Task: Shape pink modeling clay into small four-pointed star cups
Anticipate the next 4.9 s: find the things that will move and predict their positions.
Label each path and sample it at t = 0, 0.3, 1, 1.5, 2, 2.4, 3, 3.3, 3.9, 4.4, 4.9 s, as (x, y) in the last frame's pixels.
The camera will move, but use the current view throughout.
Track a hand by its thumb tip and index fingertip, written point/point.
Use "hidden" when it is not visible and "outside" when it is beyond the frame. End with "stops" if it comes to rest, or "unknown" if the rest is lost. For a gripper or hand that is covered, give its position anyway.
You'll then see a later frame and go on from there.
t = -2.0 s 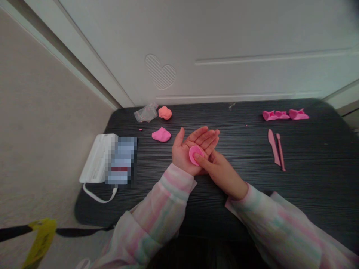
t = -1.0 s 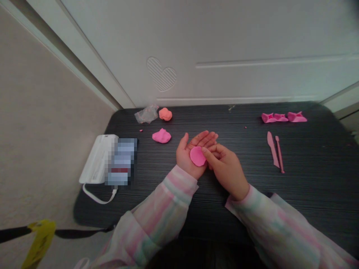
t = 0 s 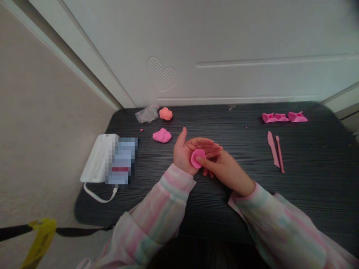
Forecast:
thin pink clay piece: (198, 158) (198, 160) (199, 162) (198, 157) (202, 152) (198, 155) stops
left hand: (186, 131)/(211, 143) (189, 131)/(215, 146) (205, 141)/(216, 160) (196, 134)/(210, 143) (197, 134)/(209, 133) (191, 134)/(203, 143) (189, 134)/(202, 142) (188, 134)/(202, 141) (189, 131)/(206, 133) (189, 133)/(204, 140) (184, 132)/(198, 140)
right hand: (196, 158)/(200, 163) (195, 160)/(200, 163) (196, 160)/(196, 161) (195, 156)/(197, 161) (200, 149)/(199, 155) (195, 155)/(197, 153) (194, 156)/(196, 154) (195, 156)/(196, 156) (204, 152)/(205, 139) (198, 152)/(201, 156) (197, 154)/(203, 144)

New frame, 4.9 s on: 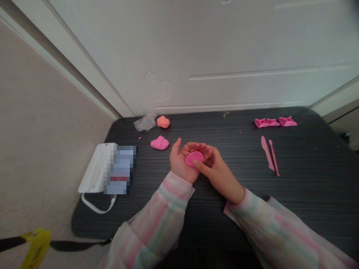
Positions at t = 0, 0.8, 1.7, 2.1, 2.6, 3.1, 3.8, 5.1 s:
left hand: (181, 139)/(194, 147) (184, 140)/(198, 149) (187, 139)/(203, 143) (182, 139)/(195, 144) (183, 140)/(200, 150) (182, 139)/(198, 151) (179, 139)/(191, 140) (194, 154)/(196, 147)
right hand: (195, 161)/(200, 150) (196, 159)/(198, 151) (203, 154)/(202, 155) (199, 157)/(205, 155) (190, 164)/(190, 154) (192, 161)/(189, 156) (204, 157)/(207, 147) (208, 153)/(205, 152)

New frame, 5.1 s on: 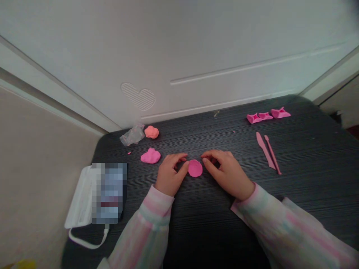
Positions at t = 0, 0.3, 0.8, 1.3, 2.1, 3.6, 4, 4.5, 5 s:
left hand: (189, 164)/(190, 156) (192, 166)/(192, 159) (192, 167)/(193, 158) (192, 167)/(194, 156) (194, 167)/(192, 155) (189, 164)/(184, 149) (189, 164)/(183, 149) (189, 163)/(189, 160) (190, 165)/(190, 161)
right hand: (203, 162)/(200, 160) (200, 167)/(199, 162) (198, 167)/(200, 169) (198, 168)/(198, 168) (197, 167)/(199, 169) (199, 165)/(198, 163) (200, 163)/(201, 165) (202, 164)/(202, 165) (204, 165)/(202, 164)

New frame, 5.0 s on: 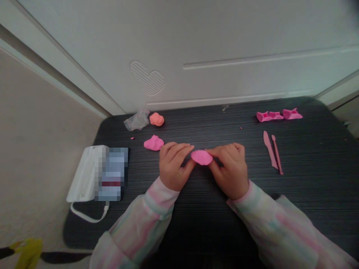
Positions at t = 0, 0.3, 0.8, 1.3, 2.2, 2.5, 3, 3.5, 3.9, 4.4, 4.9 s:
thin pink clay piece: (202, 158) (203, 162) (204, 167) (203, 166) (197, 155) (199, 161) stops
left hand: (193, 155)/(195, 151) (193, 158)/(197, 156) (195, 160)/(201, 158) (195, 160)/(199, 157) (193, 153)/(190, 159) (193, 157)/(191, 161) (185, 164)/(193, 162) (190, 163)/(193, 163) (189, 165)/(193, 166) (189, 166)/(193, 164) (190, 164)/(195, 163)
right hand: (207, 156)/(205, 156) (209, 158)/(206, 155) (207, 160)/(201, 156) (206, 161)/(199, 154) (203, 157)/(206, 160) (204, 156)/(206, 160) (212, 162)/(203, 159) (206, 164)/(202, 162) stops

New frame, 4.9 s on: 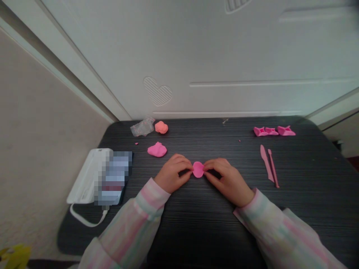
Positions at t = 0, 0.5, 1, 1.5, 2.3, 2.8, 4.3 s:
left hand: (192, 172)/(196, 172) (191, 170)/(196, 171) (190, 171)/(195, 166) (191, 171)/(195, 166) (191, 172)/(196, 164) (191, 173)/(198, 163) (193, 171)/(195, 161)

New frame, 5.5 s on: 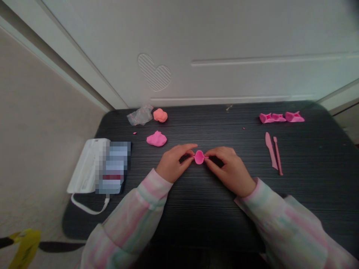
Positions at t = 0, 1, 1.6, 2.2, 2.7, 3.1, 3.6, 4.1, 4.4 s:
left hand: (193, 159)/(198, 147) (193, 160)/(201, 147) (194, 160)/(201, 148) (193, 160)/(201, 148) (191, 160)/(199, 144) (190, 159)/(198, 145) (192, 157)/(196, 154) (192, 162)/(198, 159) (195, 164)/(199, 160)

